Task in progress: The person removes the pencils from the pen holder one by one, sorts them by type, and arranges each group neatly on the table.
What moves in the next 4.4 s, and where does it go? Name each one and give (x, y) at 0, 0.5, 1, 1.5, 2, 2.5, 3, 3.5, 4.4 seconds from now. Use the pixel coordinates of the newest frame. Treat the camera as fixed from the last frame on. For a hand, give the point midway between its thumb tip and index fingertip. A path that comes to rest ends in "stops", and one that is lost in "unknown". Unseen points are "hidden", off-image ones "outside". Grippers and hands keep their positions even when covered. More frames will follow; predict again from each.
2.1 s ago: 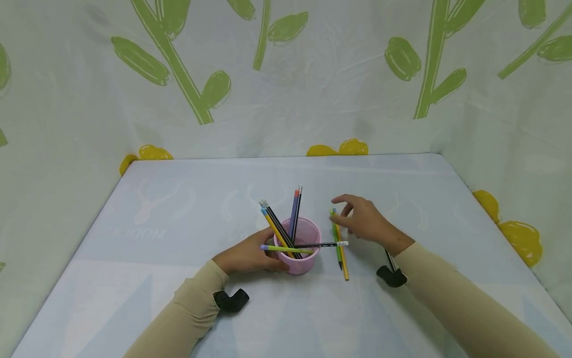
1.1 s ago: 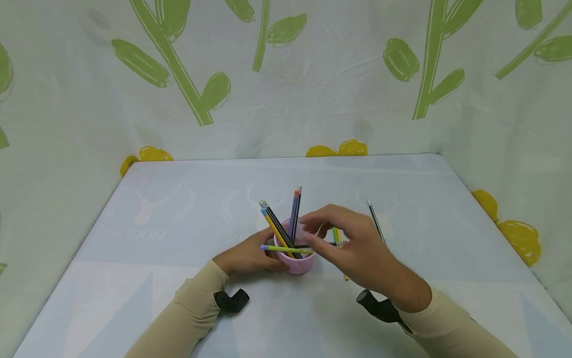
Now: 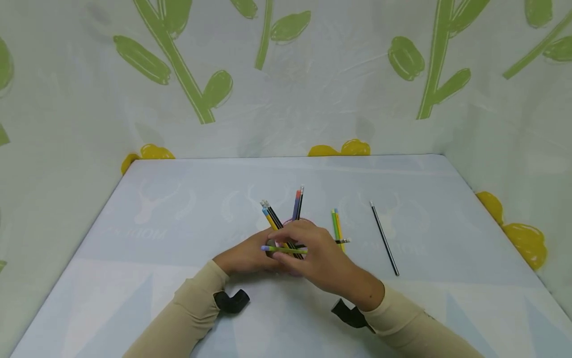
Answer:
lime green pencil with purple eraser: (288, 250) (288, 251) (282, 243) (301, 236) (344, 219) (376, 211) (367, 204) (353, 218) (347, 243)
right hand: (268, 250) (271, 256) (277, 248) (296, 227) (347, 201) (378, 185) (368, 174) (349, 189) (337, 215)

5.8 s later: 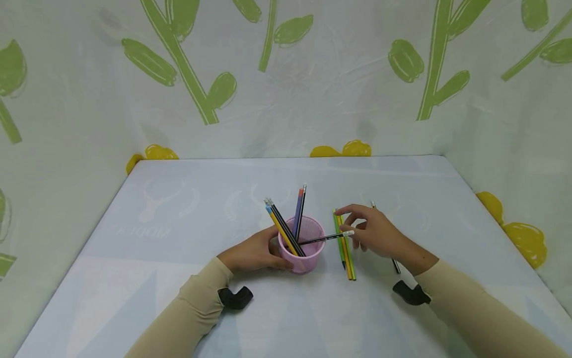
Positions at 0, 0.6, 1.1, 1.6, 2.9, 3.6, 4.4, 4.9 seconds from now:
black striped pencil with white eraser: (325, 238) (325, 238) (327, 237) (336, 225) (396, 218) (394, 225) (393, 233) (390, 235)
right hand: (337, 224) (335, 243) (334, 239) (352, 219) (387, 180) (383, 194) (377, 206) (375, 208)

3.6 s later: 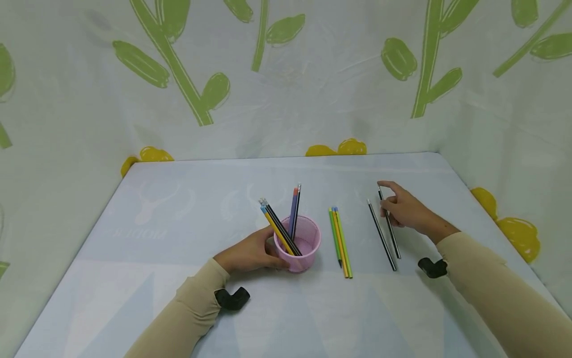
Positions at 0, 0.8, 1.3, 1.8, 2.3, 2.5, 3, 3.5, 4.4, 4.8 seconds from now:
black striped pencil with white eraser: (389, 223) (388, 231) (384, 233) (384, 236) stops
right hand: (379, 192) (372, 204) (370, 206) (369, 210) (368, 207) (358, 205) (321, 211) (305, 191) (295, 196) (298, 197)

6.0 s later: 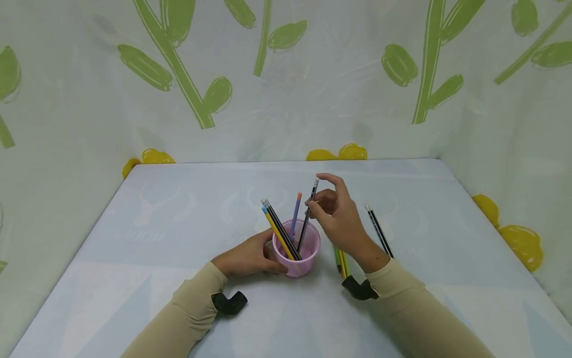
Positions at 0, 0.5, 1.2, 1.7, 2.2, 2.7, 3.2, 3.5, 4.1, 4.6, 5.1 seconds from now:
black striped pencil with white eraser: (307, 216) (339, 204) (373, 220) (392, 231) (391, 235) (389, 238) (389, 240) (387, 241) (377, 227) stops
right hand: (311, 190) (356, 169) (375, 181) (383, 198) (379, 204) (374, 209) (373, 212) (372, 212) (358, 207) (326, 210) (295, 217)

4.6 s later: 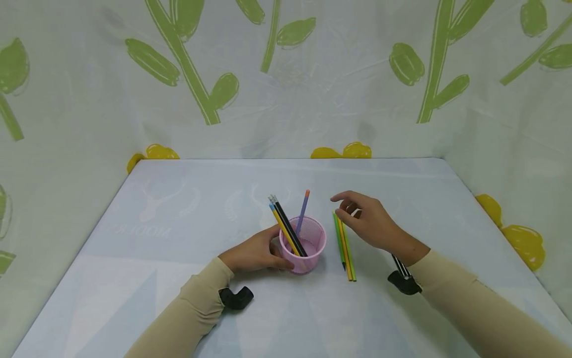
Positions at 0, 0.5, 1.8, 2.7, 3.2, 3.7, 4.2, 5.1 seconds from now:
black striped pencil with white eraser: (290, 227) (290, 227) (288, 225) (303, 214) (334, 205) (361, 204) (390, 206) (406, 208)
right hand: (332, 208) (303, 214) (275, 206) (296, 191) (340, 177) (378, 173) (405, 170) (409, 173)

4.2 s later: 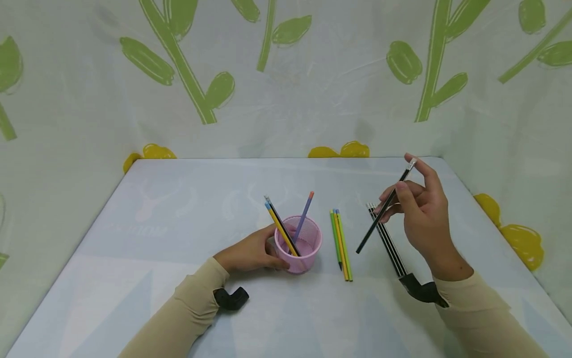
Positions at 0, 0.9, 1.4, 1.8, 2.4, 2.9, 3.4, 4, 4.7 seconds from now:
black striped pencil with white eraser: (386, 206) (403, 207) (400, 217) (400, 221) (396, 229) (396, 234) (397, 236) stops
right hand: (401, 170) (406, 173) (397, 184) (394, 187) (385, 197) (381, 203) (378, 205) (376, 208) (364, 198)

